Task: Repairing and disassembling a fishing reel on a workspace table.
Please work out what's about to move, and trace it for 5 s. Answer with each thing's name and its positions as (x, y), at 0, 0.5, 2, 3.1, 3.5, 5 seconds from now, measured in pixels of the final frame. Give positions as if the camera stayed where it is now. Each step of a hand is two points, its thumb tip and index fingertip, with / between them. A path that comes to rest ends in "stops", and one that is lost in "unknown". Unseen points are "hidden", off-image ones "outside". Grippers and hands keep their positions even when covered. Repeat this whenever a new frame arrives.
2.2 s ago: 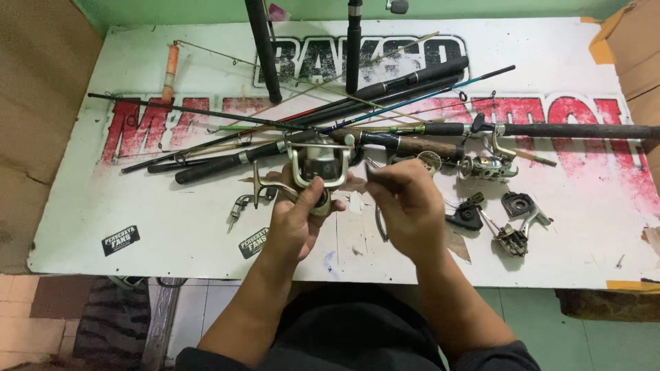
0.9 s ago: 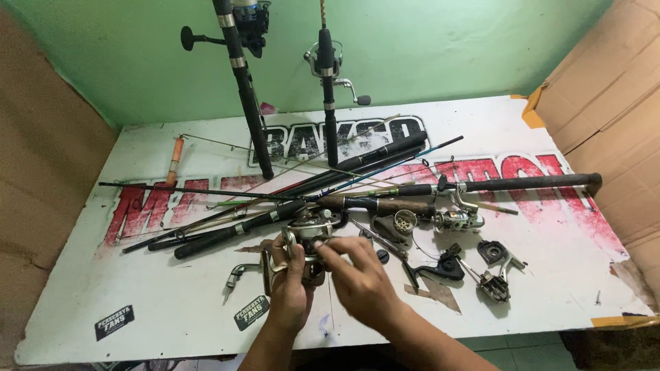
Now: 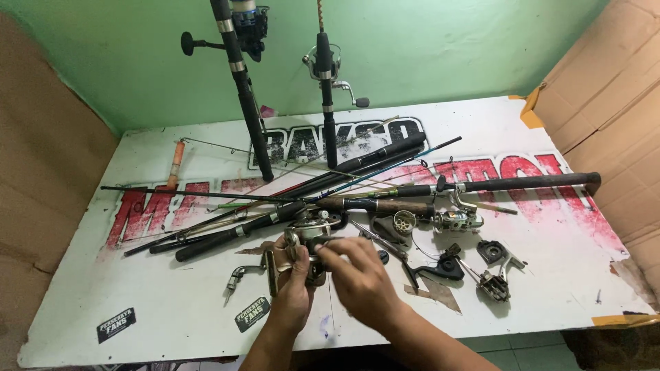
right hand: (330, 256)/(319, 248) (322, 269)/(312, 257) (326, 260)/(319, 255) (330, 261)/(319, 257) (333, 261)/(322, 252) (326, 269)/(313, 261)

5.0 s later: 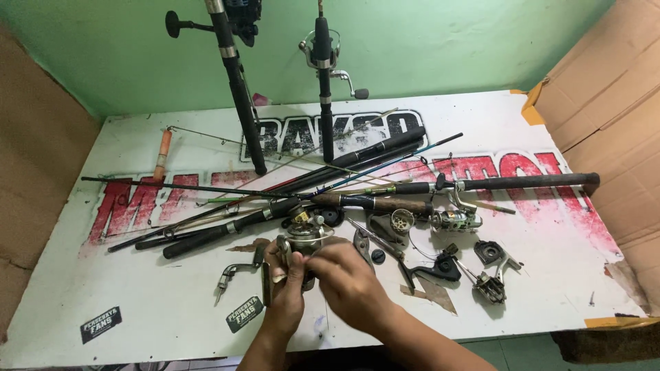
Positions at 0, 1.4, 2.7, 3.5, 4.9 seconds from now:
left hand: (293, 257)/(294, 244) (292, 253)/(288, 242) (291, 252)/(282, 237) (291, 250)/(280, 234) (295, 249)/(295, 237)
right hand: (320, 269)/(307, 261) (320, 260)/(314, 249) (314, 255)/(306, 246) (318, 253)/(308, 247) (321, 263)/(311, 259)

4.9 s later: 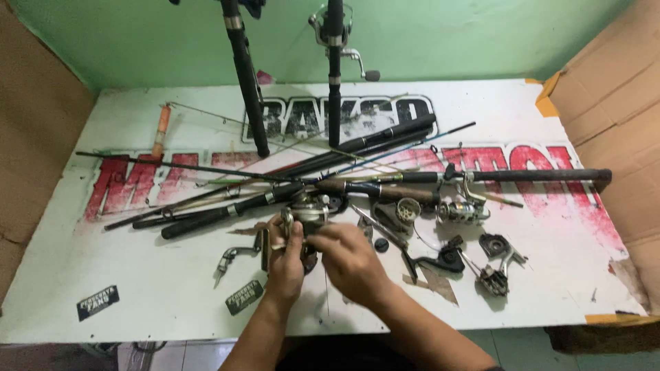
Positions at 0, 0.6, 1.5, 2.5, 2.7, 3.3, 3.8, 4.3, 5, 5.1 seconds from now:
silver spinning fishing reel: (306, 221) (323, 236) (321, 236) (304, 232) (303, 229) (303, 228) (303, 230) (309, 230) stops
left hand: (295, 228)/(295, 216) (309, 233)/(307, 224) (310, 234)/(305, 218) (296, 238)/(284, 222) (294, 240)/(284, 227) (300, 237)/(291, 221) (310, 236)/(293, 221) (305, 239)/(299, 221) (299, 237)/(299, 222) (299, 235)/(298, 221)
right hand: (322, 244)/(312, 240) (345, 246)/(331, 241) (349, 252)/(332, 253) (319, 255)/(306, 251) (323, 251)/(304, 247) (322, 248)/(309, 239) (327, 250)/(311, 246) (337, 250)/(327, 238) (331, 250)/(324, 246) (334, 253)/(324, 244)

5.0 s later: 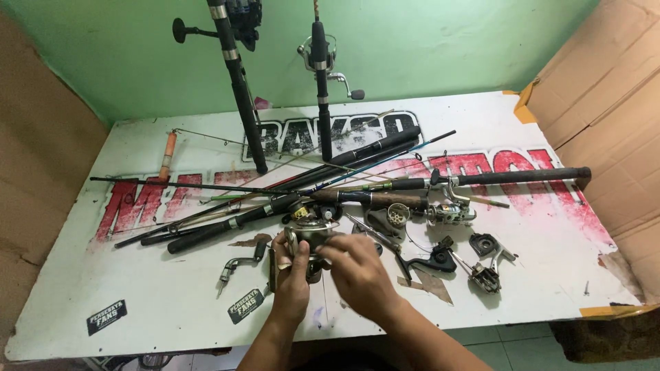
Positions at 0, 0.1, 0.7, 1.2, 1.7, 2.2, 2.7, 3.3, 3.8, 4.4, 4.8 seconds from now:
silver spinning fishing reel: (309, 240) (309, 240) (311, 239) (310, 239) (313, 241) (311, 241) (323, 251) (328, 257) (323, 245) (324, 242) (321, 235)
left hand: (299, 246)/(299, 234) (299, 245)/(298, 232) (303, 245)/(300, 232) (301, 245)/(303, 234) (302, 246)/(301, 232) (305, 249)/(300, 234) (319, 260)/(305, 245) (339, 264)/(319, 248) (335, 265)/(312, 241) (334, 262)/(314, 243) (331, 254)/(313, 234)
right hand: (329, 256)/(322, 253) (331, 259)/(322, 250) (330, 265)/(316, 253) (334, 256)/(323, 248) (336, 257)/(325, 247) (329, 258)/(321, 252) (340, 261)/(328, 257) (346, 267)/(335, 259) (333, 254)/(331, 243) (329, 251)/(328, 237) (328, 247)/(328, 239)

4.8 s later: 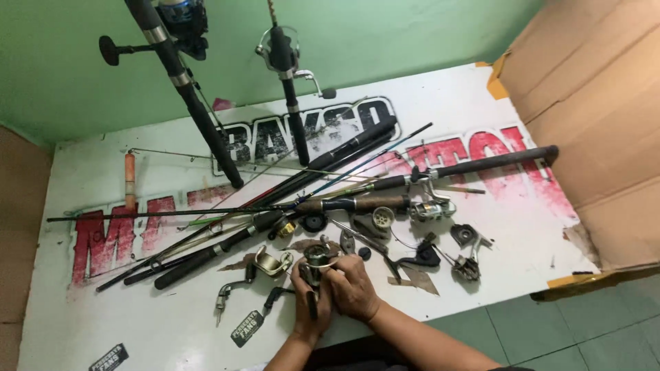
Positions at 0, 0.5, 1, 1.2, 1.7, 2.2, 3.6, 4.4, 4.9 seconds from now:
left hand: (327, 277)/(307, 259) (331, 277)/(308, 256) (325, 285)/(306, 253) (321, 284)/(302, 251) (320, 284)/(303, 250) (324, 282)/(303, 248) (319, 276)/(303, 249) (324, 272)/(307, 244) (321, 270)/(305, 242)
right hand: (326, 278)/(325, 272) (328, 281)/(322, 271) (335, 297)/(329, 292) (337, 301)/(328, 297) (342, 297)/(333, 290) (347, 291)/(339, 285) (335, 295)/(329, 289) (339, 287)/(332, 283) (333, 287)/(327, 282)

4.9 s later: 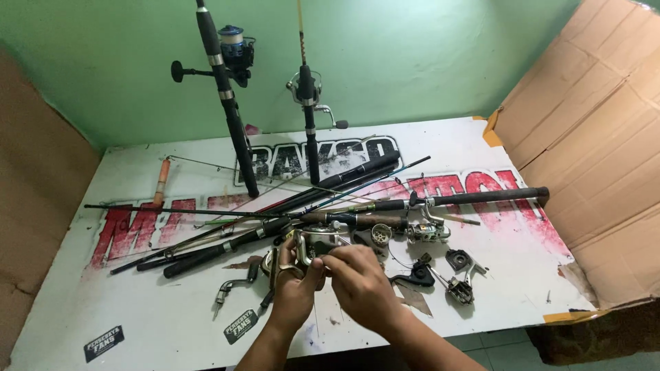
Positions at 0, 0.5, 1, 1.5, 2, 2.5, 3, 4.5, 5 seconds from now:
silver spinning fishing reel: (319, 248) (323, 251) (319, 251) (312, 254) (315, 256) (305, 254) (311, 256) (306, 255) (307, 250)
left hand: (318, 259)/(305, 237) (318, 262)/(307, 237) (313, 269)/(302, 246) (309, 260)/(300, 241) (314, 264)/(304, 245) (293, 253)/(293, 240) (311, 266)/(298, 240) (291, 259)/(298, 244) (292, 259)/(300, 242)
right hand: (327, 269)/(322, 262) (336, 266)/(329, 262) (342, 261)/(328, 257) (352, 266)/(342, 262) (336, 266)/(325, 261) (344, 270)/(339, 265) (333, 278)/(320, 280) (337, 271)/(329, 274) (340, 269)/(339, 259)

